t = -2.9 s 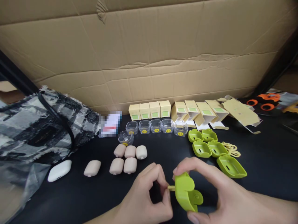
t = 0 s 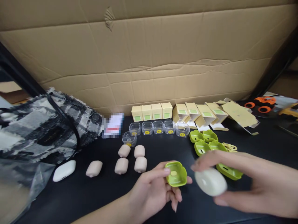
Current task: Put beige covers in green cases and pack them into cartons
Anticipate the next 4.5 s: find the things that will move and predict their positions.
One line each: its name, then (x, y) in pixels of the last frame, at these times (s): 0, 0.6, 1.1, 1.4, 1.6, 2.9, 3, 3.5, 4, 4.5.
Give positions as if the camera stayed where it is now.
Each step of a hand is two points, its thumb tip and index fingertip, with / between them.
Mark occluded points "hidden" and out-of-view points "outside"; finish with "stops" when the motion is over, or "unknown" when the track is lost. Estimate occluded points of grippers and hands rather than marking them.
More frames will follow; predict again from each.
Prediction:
green case: (176, 174) (169, 179) (170, 182) (170, 183) (173, 186) (176, 186) (178, 188) (186, 119) (183, 127) (182, 128)
yellow loop strap: (174, 174) hidden hidden hidden hidden hidden hidden (187, 113) (184, 123) (183, 123)
cream rounded cover: (211, 181) (177, 178) (178, 181) (177, 180) (178, 185) (176, 187) (177, 189) hidden hidden hidden
left hand: (170, 170)/(177, 167) (167, 172)/(179, 169) (168, 178)/(177, 174) (167, 179)/(176, 174) (170, 182)/(181, 178) (192, 210)/(183, 173) (194, 212)/(182, 175) (190, 205)/(187, 191) (188, 202)/(184, 182) (188, 207)/(185, 184)
right hand: (216, 198)/(199, 171) (182, 184)/(169, 174) (182, 190)/(170, 176) (183, 188)/(168, 178) (180, 195)/(167, 179) (189, 205)/(172, 168) (189, 205)/(172, 175) (185, 125)/(181, 114) (182, 133)/(178, 123) (182, 134)/(178, 122)

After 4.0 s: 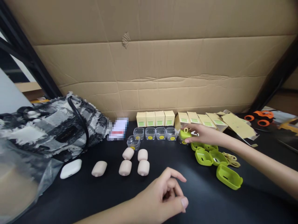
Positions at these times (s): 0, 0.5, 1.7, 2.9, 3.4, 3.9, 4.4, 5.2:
green case: (185, 134) (184, 135) (182, 146) stops
yellow loop strap: (186, 130) (185, 131) hidden (182, 144) stops
yellow carton with green print: (182, 120) (182, 120) (177, 163) (171, 160) (172, 160) (171, 160) (172, 161) (176, 167)
left hand: (189, 204)/(185, 186) (189, 209)/(187, 188) (171, 174)/(172, 153) (174, 166)/(155, 142) (180, 182)/(166, 148) (184, 193)/(166, 150) (184, 192)/(168, 151) (177, 181)/(170, 154)
right hand: (184, 140)/(181, 130) (184, 141)/(180, 129) (197, 166)/(185, 158) unknown

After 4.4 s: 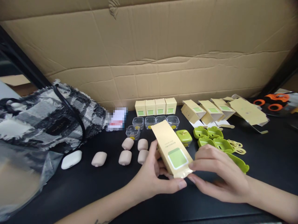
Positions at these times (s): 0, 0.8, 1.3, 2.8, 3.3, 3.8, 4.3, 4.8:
yellow carton with green print: (173, 152) (177, 157) (190, 174) (188, 167) (185, 166) (184, 168) (178, 112) (139, 109)
left hand: (186, 184)/(168, 141) (178, 172)/(170, 144) (179, 191)/(178, 163) (181, 186)/(177, 156) (181, 185)/(172, 151) (180, 183)/(179, 158) (170, 179)/(166, 151) (169, 178)/(175, 159)
right hand: (192, 171)/(189, 170) (198, 162)/(190, 155) (186, 143)/(182, 131) (216, 174)/(187, 144) (187, 152)/(179, 152) (184, 155)/(181, 156) (182, 116)/(180, 102) (135, 105)/(134, 101)

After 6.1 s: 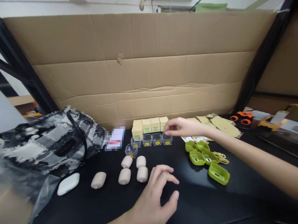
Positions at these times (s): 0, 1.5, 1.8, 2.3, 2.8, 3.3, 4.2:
green case: (197, 158) (199, 163) (197, 158) (199, 161) (203, 158) (202, 165) (204, 158)
yellow loop strap: hidden (208, 149) hidden hidden hidden (203, 164) hidden
left hand: (171, 195)/(177, 186) (194, 156)/(199, 150) (194, 153)/(199, 151) (195, 156)/(206, 162) (199, 158)/(200, 157) (195, 171)/(197, 166) (196, 157)/(187, 154)
right hand: (164, 135)/(164, 135) (210, 151)/(212, 150) (203, 159)/(203, 161) (204, 161)/(205, 166) (204, 157)/(206, 162) (207, 182)/(197, 151) (207, 166)/(195, 147)

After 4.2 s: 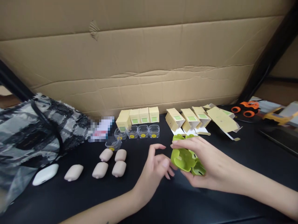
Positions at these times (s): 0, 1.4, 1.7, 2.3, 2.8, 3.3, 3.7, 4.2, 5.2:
green case: (183, 159) (161, 171) (155, 170) (156, 175) (155, 179) (157, 180) (158, 173) (154, 121) (153, 131)
yellow loop strap: hidden (158, 170) hidden hidden hidden hidden hidden (159, 118) (153, 126)
pinkish beige rounded cover: (121, 156) (161, 153) (162, 169) (164, 173) (166, 179) (165, 178) (159, 173) (151, 124) hidden
left hand: (172, 158)/(167, 152) (155, 162)/(168, 164) (153, 159)/(168, 159) (157, 165)/(167, 166) (157, 173)/(161, 171) (157, 174)/(161, 171) (152, 169)/(164, 165) (152, 167)/(163, 168) (159, 182)/(167, 175)
right hand: (185, 167)/(172, 147) (164, 161)/(157, 147) (166, 176)/(155, 162) (162, 182)/(155, 165) (167, 185)/(159, 179) (163, 186)/(156, 180) (165, 192)/(155, 158) (154, 131)/(156, 119) (152, 136)/(152, 128)

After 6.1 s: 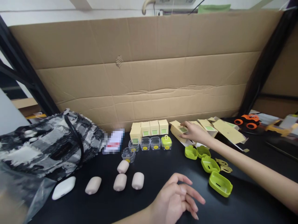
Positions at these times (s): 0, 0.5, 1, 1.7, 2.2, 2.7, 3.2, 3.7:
yellow carton with green print: (179, 131) (180, 123) (184, 125) (171, 155) (171, 156) (174, 161) (175, 163) (176, 165)
left hand: (184, 189)/(188, 184) (177, 169)/(169, 159) (175, 168)/(164, 153) (172, 181)/(157, 150) (177, 187)/(169, 160) (185, 206)/(173, 166) (183, 202)/(175, 167) (183, 202)/(177, 170)
right hand: (180, 129)/(179, 125) (183, 132)/(184, 120) (185, 138)/(192, 125) (189, 208)/(180, 165) (191, 200)/(179, 166) (187, 194)/(183, 173) (187, 193)/(185, 176) (186, 191)/(186, 178)

